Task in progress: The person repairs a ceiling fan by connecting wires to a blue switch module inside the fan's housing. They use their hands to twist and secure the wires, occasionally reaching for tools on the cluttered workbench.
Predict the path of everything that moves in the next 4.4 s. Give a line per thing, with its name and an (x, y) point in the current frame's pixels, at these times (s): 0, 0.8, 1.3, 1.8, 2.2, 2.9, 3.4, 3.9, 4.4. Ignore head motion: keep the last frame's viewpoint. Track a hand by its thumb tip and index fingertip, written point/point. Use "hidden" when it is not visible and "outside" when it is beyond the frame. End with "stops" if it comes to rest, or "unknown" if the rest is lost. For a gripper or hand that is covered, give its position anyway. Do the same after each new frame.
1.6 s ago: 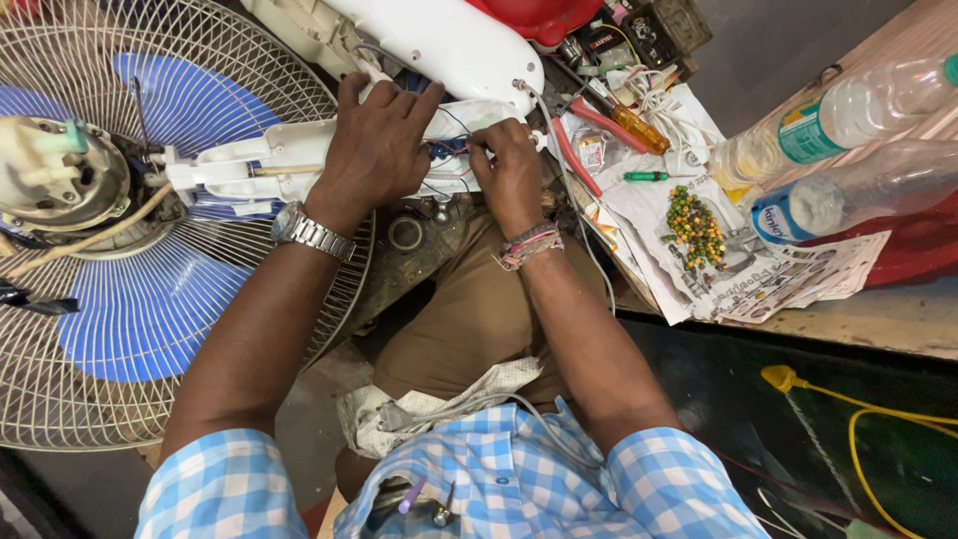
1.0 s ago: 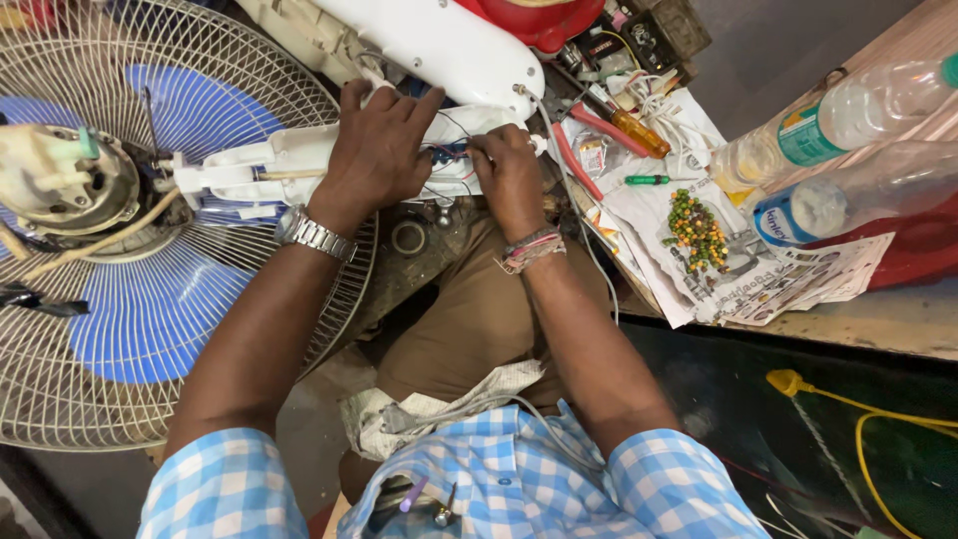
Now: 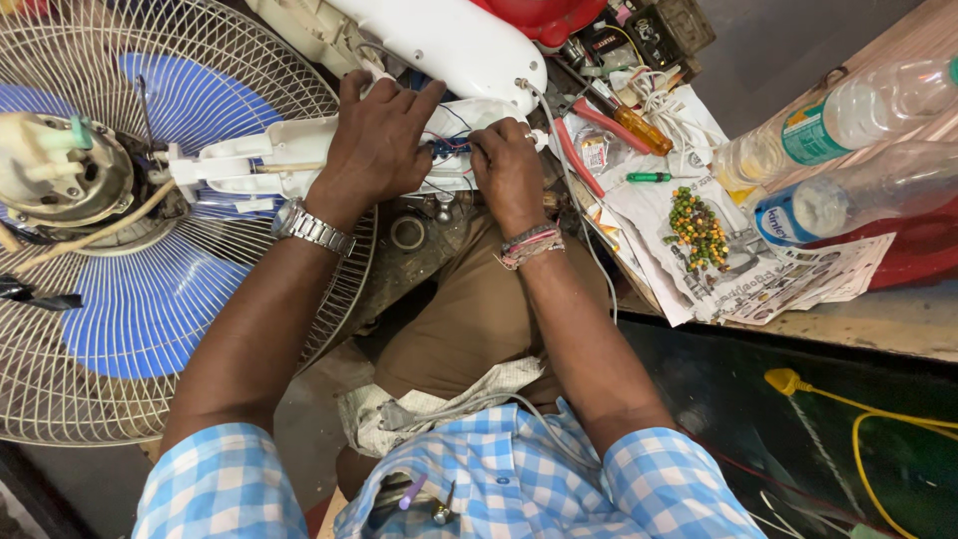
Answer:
fan with blue blades and white housing: (208, 171) (208, 169) (205, 155) (193, 149) (193, 149) (207, 155) (204, 151) (201, 148) (194, 151)
grey power cord with plug: (513, 397) (513, 397) (514, 403) (534, 414) (724, 481) (717, 430) (603, 358) (523, 189) (516, 175)
left hand: (422, 147)/(436, 81) (424, 146)/(435, 81) (429, 136)/(431, 53) (502, 271)/(505, 228) (442, 173)/(426, 143) (482, 130)/(458, 103) (430, 222)/(420, 182) (388, 191)/(396, 68) (385, 189)/(383, 62)
right hand: (474, 149)/(472, 139) (479, 140)/(480, 130) (528, 467)/(528, 433) (542, 459)/(548, 426) (806, 517)/(849, 493) outside (661, 322)/(580, 264) (553, 151)/(503, 129) (547, 136)/(497, 113)

